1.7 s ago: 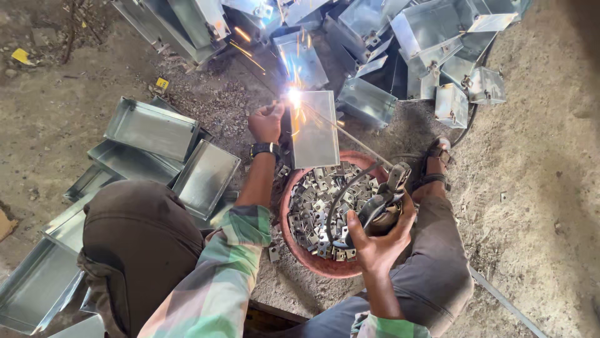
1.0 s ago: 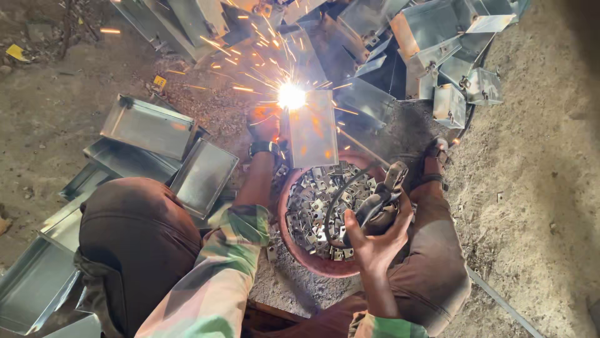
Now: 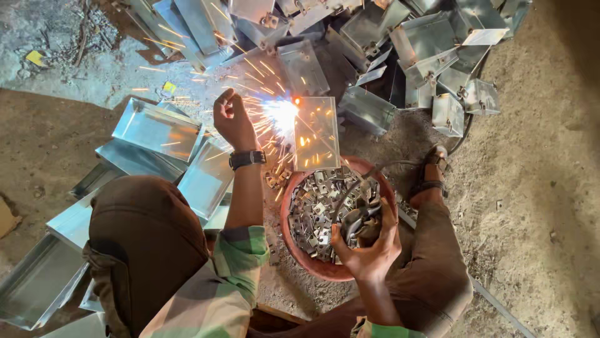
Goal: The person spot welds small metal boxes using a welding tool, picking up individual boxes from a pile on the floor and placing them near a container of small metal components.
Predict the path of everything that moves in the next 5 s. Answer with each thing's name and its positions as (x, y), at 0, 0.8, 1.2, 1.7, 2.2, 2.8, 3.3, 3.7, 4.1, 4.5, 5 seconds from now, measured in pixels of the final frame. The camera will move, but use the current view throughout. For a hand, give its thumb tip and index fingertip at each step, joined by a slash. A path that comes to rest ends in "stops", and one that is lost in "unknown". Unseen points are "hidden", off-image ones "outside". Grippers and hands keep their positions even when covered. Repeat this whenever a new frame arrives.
welding electrode holder: (364, 207) (365, 209) (507, 246) (531, 251) (500, 232) (483, 228) (442, 214) (412, 207) (397, 205) (391, 202) (385, 199)
small metal bracket: hidden hidden (290, 126) (329, 162) (346, 160) stops
small metal bracket: hidden hidden hidden hidden hidden hidden (271, 166) (299, 112) (296, 111) (289, 107) hidden
left hand: (236, 96)/(232, 91) (244, 98)/(239, 92) (361, 153)/(356, 140) (344, 91)/(336, 86) (294, 175)/(288, 175) (310, 191)/(312, 185) (274, 163)/(274, 167) (297, 117)/(294, 110) (290, 115)/(284, 119) (284, 112)/(280, 115) (281, 114)/(279, 113)
right hand: (338, 225)/(385, 200) (342, 223)/(387, 201) (467, 229)/(530, 242) (493, 236)/(546, 251) (459, 225)/(516, 238) (441, 225)/(499, 229) (403, 220)/(460, 209) (378, 218)/(430, 202) (365, 216)/(414, 196) (360, 215)/(407, 194) (354, 211)/(401, 191)

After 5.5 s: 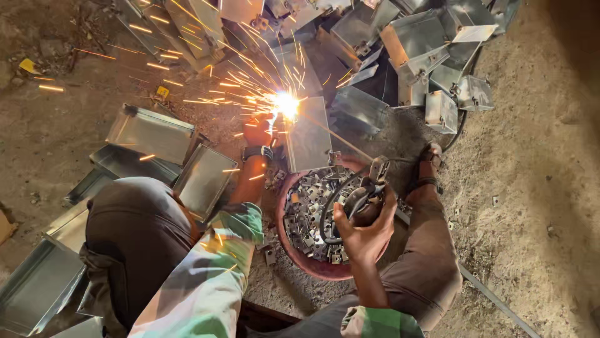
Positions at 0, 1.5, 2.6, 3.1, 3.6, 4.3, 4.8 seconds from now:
welding electrode holder: (367, 191) (348, 204) (448, 224) (499, 248) (492, 240) (485, 243) (473, 235)
galvanized metal box: (307, 134) (307, 134) (303, 141) (410, 63) (437, 41) stops
galvanized metal box: (205, 180) (205, 180) (205, 180) (205, 180) (211, 192) (311, 137) (314, 137)
small metal bracket: (335, 156) (335, 156) (326, 167) hidden hidden hidden hidden
small metal bracket: hidden hidden (284, 107) (438, 33) hidden hidden hidden
left hand: (273, 116)/(271, 117) (231, 113)/(220, 110) (277, 152)/(289, 155) (353, 50)/(341, 43) (240, 196)/(224, 183) (290, 139)/(281, 124) (284, 175)/(281, 178)
right hand: (338, 206)/(383, 182) (321, 222)/(366, 195) (415, 218)/(469, 223) (474, 231)/(521, 249) (464, 228)/(509, 240) (460, 231)/(504, 242) (444, 227)/(494, 232)

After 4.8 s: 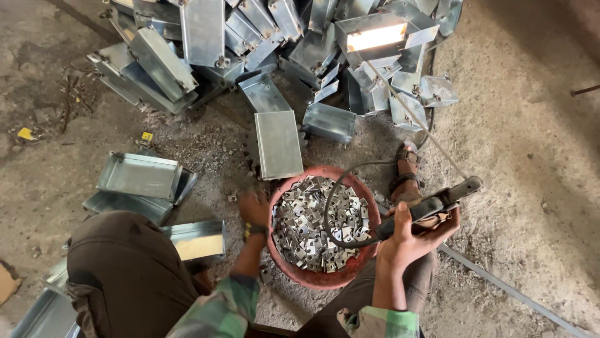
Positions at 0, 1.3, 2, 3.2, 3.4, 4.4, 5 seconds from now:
welding electrode holder: (431, 207) (371, 197) (337, 194) (331, 190) (327, 191) (309, 205) (308, 206)
left hand: (263, 189)/(262, 192) (258, 124)/(254, 116) (254, 128)/(254, 129) (252, 131)/(253, 129) (252, 132)/(253, 130) (205, 121)/(193, 120) (208, 125)/(197, 121)
right hand: (402, 204)/(451, 200) (343, 207)/(387, 191) (311, 208)/(356, 187) (302, 205)/(345, 179) (300, 207)/(341, 180) (290, 219)/(324, 187) (290, 218)/(323, 188)

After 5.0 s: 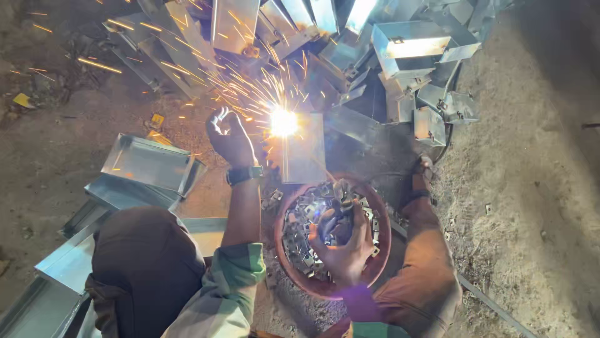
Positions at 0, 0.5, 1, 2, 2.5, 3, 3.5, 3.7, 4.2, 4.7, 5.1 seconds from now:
welding electrode holder: (337, 216) (381, 212) (489, 243) (457, 225) (428, 216) (397, 205) (377, 202) (371, 202) (367, 202) (364, 201) (360, 199)
small metal bracket: hidden (282, 122) (280, 125) (332, 180) stops
small metal bracket: hidden hidden hidden hidden (279, 196) (286, 129) (288, 126) (287, 124) stops
left hand: (233, 115)/(222, 109) (289, 120)/(285, 116) (312, 188)/(319, 169) (304, 242)/(298, 227) (281, 198)/(273, 205) (290, 124)/(287, 121) (288, 133)/(275, 127) (281, 132)/(277, 133) (275, 126)/(269, 131) stops
right hand: (316, 226)/(357, 200) (354, 209)/(403, 199) (465, 235)/(508, 242) (431, 221)/(477, 220) (398, 219)/(448, 210) (366, 215)/(411, 202) (349, 215)/(392, 197) (342, 216)/(386, 197) (339, 214)/(381, 195) (336, 213)/(378, 192) (334, 212)/(375, 190)

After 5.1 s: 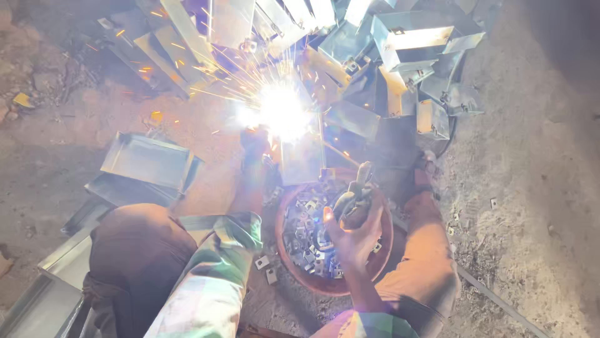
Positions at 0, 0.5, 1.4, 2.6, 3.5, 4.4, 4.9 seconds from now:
welding electrode holder: (354, 195) (354, 207) (339, 214) (409, 211) (481, 238) (463, 214) (471, 224)
galvanized metal box: (302, 149) (302, 149) (302, 149) (298, 153) outside hidden hidden
galvanized metal box: (147, 160) (147, 160) (147, 160) (147, 160) (147, 160) (158, 173) (235, 158)
left hand: (273, 126)/(271, 128) (273, 126)/(269, 131) (235, 122)/(230, 120) (274, 169)/(276, 174) outside (204, 170)/(178, 168) (231, 155)/(235, 158)
right hand: (328, 210)/(370, 186) (327, 215)/(372, 194) (315, 226)/(355, 199) (376, 216)/(425, 207) (457, 229)/(499, 235) (441, 211)/(476, 208) (448, 221)/(488, 220)

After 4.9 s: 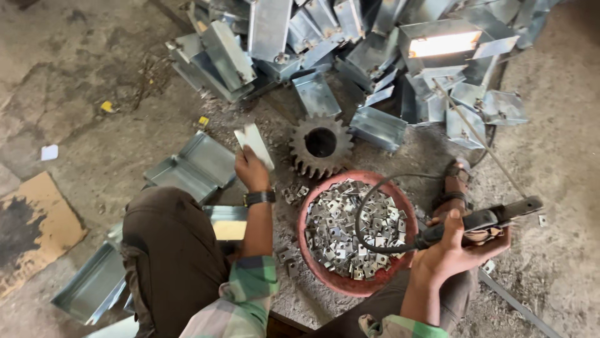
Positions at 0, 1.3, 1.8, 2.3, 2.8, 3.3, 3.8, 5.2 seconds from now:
welding electrode holder: (480, 221) (475, 215) (463, 213) (431, 196) (393, 183) (379, 181) (377, 180) (366, 174)
galvanized metal box: (254, 147) (320, 139) stops
small metal bracket: hidden hidden hidden (290, 131) (305, 114) (306, 119) (304, 117) hidden
left hand: (252, 145)/(256, 148) (335, 228)/(330, 215) (329, 226)/(329, 219) (286, 133)/(282, 131) (305, 111)/(299, 106) (304, 119)/(301, 120) (309, 119)/(303, 122) (300, 121)/(299, 123)
right hand: (453, 215)/(500, 218) (451, 211)/(495, 212) (439, 207)/(484, 207) (400, 202)/(448, 192) (359, 193)/(404, 181) (350, 191)/(397, 177) (347, 191)/(393, 175) (341, 185)/(383, 165)

